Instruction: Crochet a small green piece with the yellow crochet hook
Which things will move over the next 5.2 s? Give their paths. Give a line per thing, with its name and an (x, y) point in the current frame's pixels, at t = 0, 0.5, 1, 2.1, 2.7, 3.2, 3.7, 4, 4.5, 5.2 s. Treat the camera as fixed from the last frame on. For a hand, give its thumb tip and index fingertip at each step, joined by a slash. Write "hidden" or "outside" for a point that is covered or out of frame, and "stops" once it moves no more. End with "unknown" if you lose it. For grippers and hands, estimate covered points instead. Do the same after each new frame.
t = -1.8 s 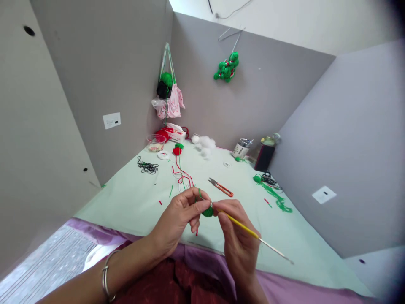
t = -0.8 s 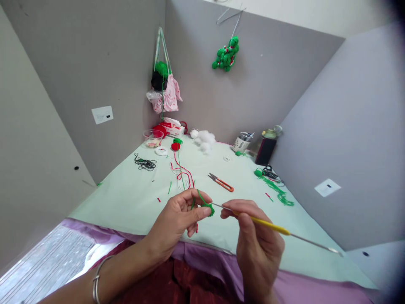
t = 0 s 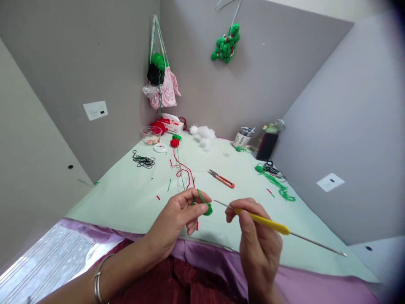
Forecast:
yellow crochet hook: (263, 221) (263, 219) (265, 221) (252, 206) (258, 212) (244, 207) (244, 216) (257, 201) (251, 199) (253, 203)
small green crochet piece: (208, 209) (209, 212) (209, 212) (212, 216) (212, 219) (213, 212) (213, 214) (232, 212) (220, 205) (212, 205)
left hand: (213, 204)/(209, 202) (215, 206)/(213, 206) (216, 205)/(213, 205) (215, 211)/(219, 194) (217, 215)/(221, 209) (218, 210)/(216, 196) (220, 211)/(210, 179) (195, 184)/(193, 195) (199, 177)/(206, 180) (216, 201)/(216, 186)
right hand: (242, 210)/(231, 209) (242, 212)/(231, 210) (242, 212)/(231, 212) (238, 201)/(227, 207) (241, 209)/(230, 215) (235, 203)/(225, 206) (223, 209)/(215, 207) (252, 199)/(242, 203) (239, 194)/(230, 197) (240, 200)/(227, 197)

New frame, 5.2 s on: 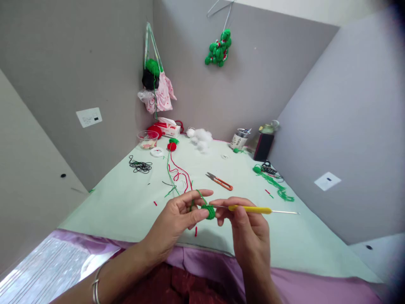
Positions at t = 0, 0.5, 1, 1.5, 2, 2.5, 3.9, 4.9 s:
yellow crochet hook: (251, 209) (249, 219) (252, 213) (249, 223) (240, 209) (250, 208) (228, 234) (249, 231)
small green crochet piece: (209, 212) (209, 210) (208, 206) (201, 206) (207, 210) (203, 204) (204, 210) (203, 210)
left hand: (212, 208)/(213, 191) (216, 208)/(210, 185) (213, 203)/(209, 185) (207, 205)/(204, 188) (213, 206)/(209, 184) (207, 200)/(208, 187) (213, 205)/(210, 189) (207, 208)/(208, 193)
right hand: (237, 206)/(224, 203) (229, 210)/(217, 205) (234, 206)/(222, 205) (224, 215)/(212, 211) (226, 203)/(215, 203) (231, 203)/(220, 203) (212, 211)/(204, 205) (225, 221)/(215, 214)

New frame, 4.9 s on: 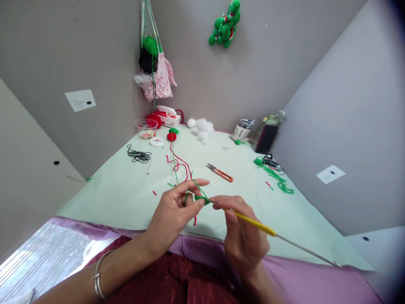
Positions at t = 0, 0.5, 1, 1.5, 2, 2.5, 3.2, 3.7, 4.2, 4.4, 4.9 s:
yellow crochet hook: (252, 222) (256, 203) (260, 204) (250, 197) (249, 220) (233, 230) (248, 196) (255, 207) (241, 231) (255, 205) (258, 207)
small green crochet piece: (203, 200) (207, 200) (203, 194) (206, 203) (208, 200) (210, 206) (208, 203) (204, 199) (213, 206) (209, 201) (206, 197)
left hand: (207, 198)/(209, 183) (212, 195)/(212, 180) (209, 192)/(210, 183) (211, 197)/(211, 184) (213, 196)/(213, 186) (216, 195)/(218, 187) (214, 201)/(214, 187) (208, 203)/(214, 189) (218, 200)/(218, 187) (214, 199)/(213, 181) (212, 194)/(213, 185)
right hand: (226, 211)/(216, 204) (234, 197)/(223, 196) (234, 196)/(224, 193) (236, 194)/(223, 196) (223, 204)/(215, 198) (219, 205)/(211, 198) (236, 192)/(225, 195) (233, 202)/(222, 200) (222, 209)/(214, 202) (236, 198)/(227, 199) (234, 199)/(225, 197)

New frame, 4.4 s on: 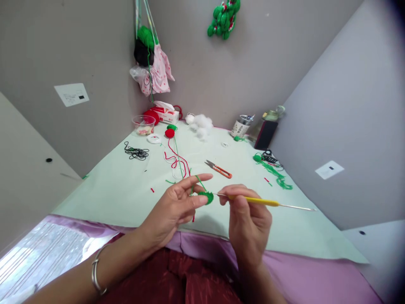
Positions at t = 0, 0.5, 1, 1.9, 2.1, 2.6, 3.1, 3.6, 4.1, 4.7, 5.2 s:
yellow crochet hook: (257, 201) (260, 203) (251, 195) (250, 206) (228, 229) (249, 196) (253, 218) (250, 220) (248, 200) (249, 197) (246, 191)
left hand: (212, 195)/(212, 176) (210, 190)/(212, 181) (211, 197)/(213, 185) (218, 195)/(213, 174) (219, 193)/(216, 180) (213, 194)/(215, 184) (209, 195)/(211, 184) (214, 192)/(215, 181) (215, 195)/(217, 180) (213, 193)/(213, 180) (213, 196)/(213, 183)
right hand: (236, 194)/(227, 195) (234, 195)/(224, 193) (238, 192)/(224, 194) (225, 195)/(215, 193) (216, 204)/(209, 196) (232, 192)/(223, 191) (228, 206)/(217, 202) (225, 205)/(217, 197) (230, 193)/(222, 194) (231, 192)/(222, 192) (237, 188)/(225, 191)

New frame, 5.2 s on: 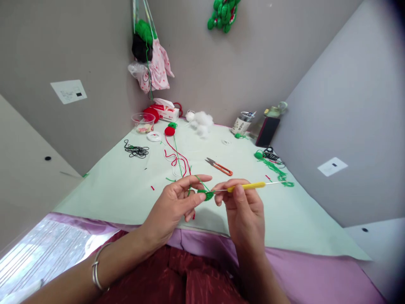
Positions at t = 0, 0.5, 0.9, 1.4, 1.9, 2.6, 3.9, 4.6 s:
yellow crochet hook: (247, 187) (227, 228) (248, 194) (247, 186) (256, 205) (250, 197) (255, 198) (247, 196)
left hand: (211, 193)/(211, 179) (217, 197)/(211, 171) (216, 191)/(216, 177) (215, 196)/(217, 178) (213, 186)/(213, 173) (215, 190)/(216, 179) (217, 193)/(212, 173) (220, 196)/(209, 163)
right hand: (237, 184)/(224, 187) (212, 203)/(205, 195) (230, 188)/(219, 188) (239, 184)/(228, 189) (228, 194)/(220, 189) (228, 190)/(222, 188) (235, 190)/(224, 189) (226, 190)/(216, 190)

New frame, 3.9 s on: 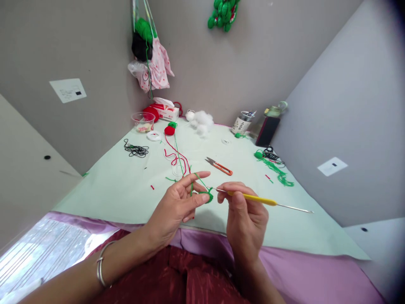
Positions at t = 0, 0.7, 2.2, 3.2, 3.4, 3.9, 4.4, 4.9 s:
yellow crochet hook: (254, 198) (247, 197) (266, 209) (251, 198) (249, 192) (252, 194) (243, 187) (251, 199)
left hand: (216, 193)/(211, 173) (219, 196)/(209, 163) (217, 191)/(210, 191) (216, 193)/(210, 168) (215, 194)/(210, 171) (216, 195)/(208, 168) (224, 214)/(212, 170) (219, 195)/(207, 167)
right hand: (235, 190)/(224, 190) (226, 191)/(215, 190) (242, 197)/(229, 195) (232, 191)/(222, 191) (238, 188)/(225, 192) (237, 191)/(224, 192) (237, 183)/(226, 190) (229, 192)/(218, 192)

